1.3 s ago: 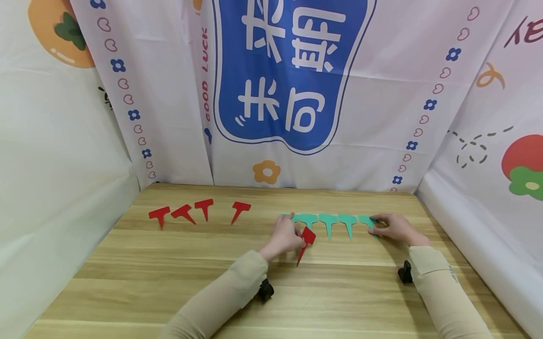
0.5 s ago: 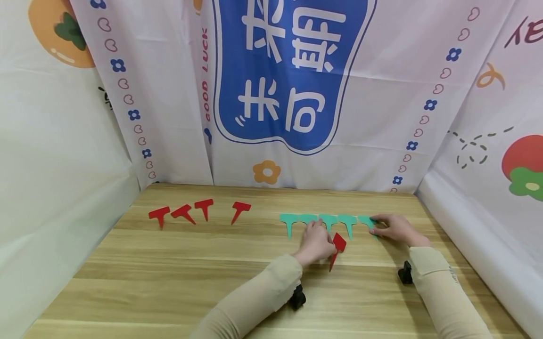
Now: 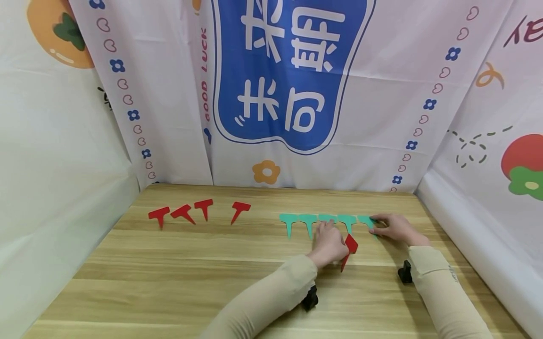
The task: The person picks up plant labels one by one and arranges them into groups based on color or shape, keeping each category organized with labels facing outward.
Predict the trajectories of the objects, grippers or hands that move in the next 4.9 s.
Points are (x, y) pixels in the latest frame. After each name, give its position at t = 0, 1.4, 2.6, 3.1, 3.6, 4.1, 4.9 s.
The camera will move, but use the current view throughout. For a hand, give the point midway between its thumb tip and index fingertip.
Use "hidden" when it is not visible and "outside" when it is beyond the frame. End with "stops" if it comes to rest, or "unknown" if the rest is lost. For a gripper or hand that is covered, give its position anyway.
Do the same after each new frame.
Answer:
red T-shaped plant label: (350, 248) (372, 247) stops
left hand: (333, 252) (357, 246) (360, 255) (355, 254) (339, 234) (315, 224) (274, 211)

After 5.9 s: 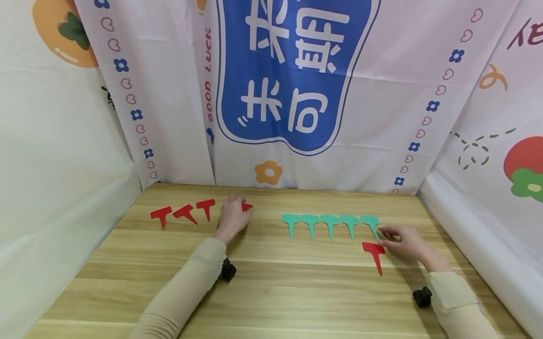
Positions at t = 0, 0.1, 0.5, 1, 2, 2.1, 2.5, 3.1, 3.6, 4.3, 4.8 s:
left hand: (241, 205) (240, 204) (234, 204) (230, 205) (230, 213) (230, 213) stops
right hand: (370, 235) (371, 236) (371, 243) (370, 248) stops

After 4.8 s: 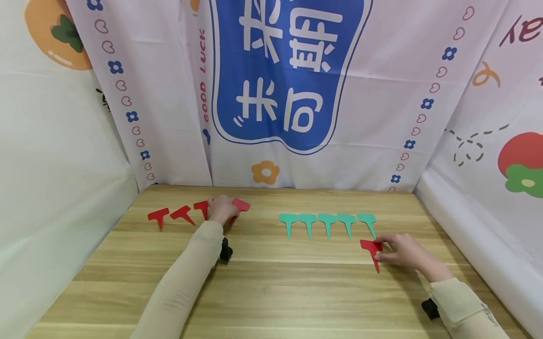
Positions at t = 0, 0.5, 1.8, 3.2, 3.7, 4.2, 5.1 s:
red T-shaped plant label: (239, 207) (240, 207) (244, 207) (260, 215) (276, 220) (293, 225) (318, 234)
left hand: (227, 209) (228, 210) (232, 213) (245, 221) (263, 226) (278, 232) (299, 239)

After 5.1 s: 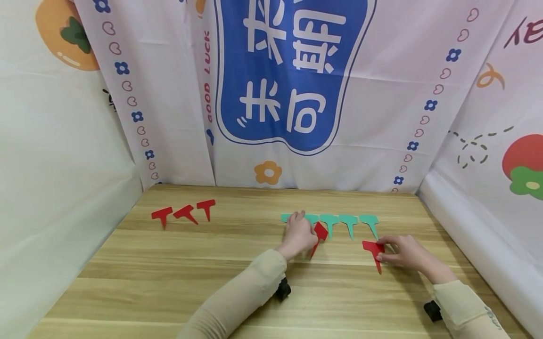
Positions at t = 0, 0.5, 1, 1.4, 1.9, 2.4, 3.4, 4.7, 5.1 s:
red T-shaped plant label: (320, 234) (332, 240) (340, 243) (343, 244) (349, 247) stops
left hand: (301, 239) (313, 243) (322, 246) (329, 249) (334, 250) (338, 251) (339, 252) (285, 215) (266, 212)

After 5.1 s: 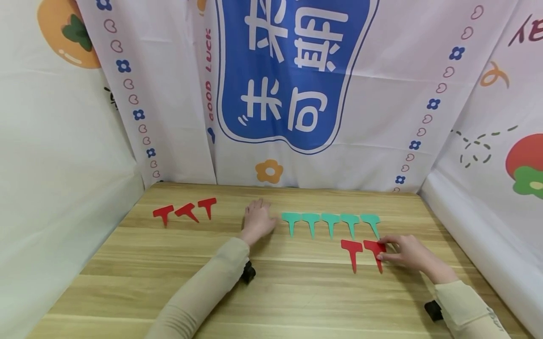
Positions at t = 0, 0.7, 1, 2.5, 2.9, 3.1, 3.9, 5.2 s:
left hand: (266, 210) (236, 208) (227, 207) (201, 207) (201, 206) (201, 205) (198, 205) (193, 204)

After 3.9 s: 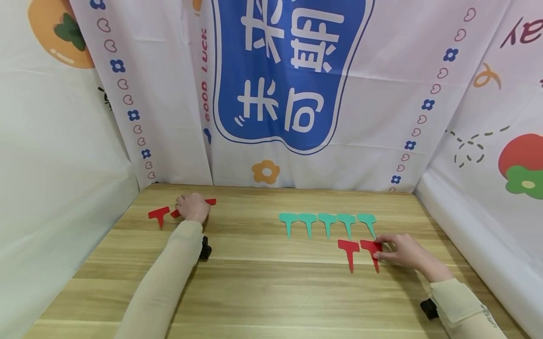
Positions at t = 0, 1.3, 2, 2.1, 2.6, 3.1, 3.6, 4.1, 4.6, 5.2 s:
red T-shaped plant label: (210, 202) (206, 204) (206, 203) (207, 203) (205, 203) (205, 201) (207, 201) (212, 203) (218, 206) (235, 210)
left hand: (195, 206) (189, 205) (188, 203) (188, 203) (189, 204) (190, 204) (193, 204) (199, 206) (204, 208) (221, 214)

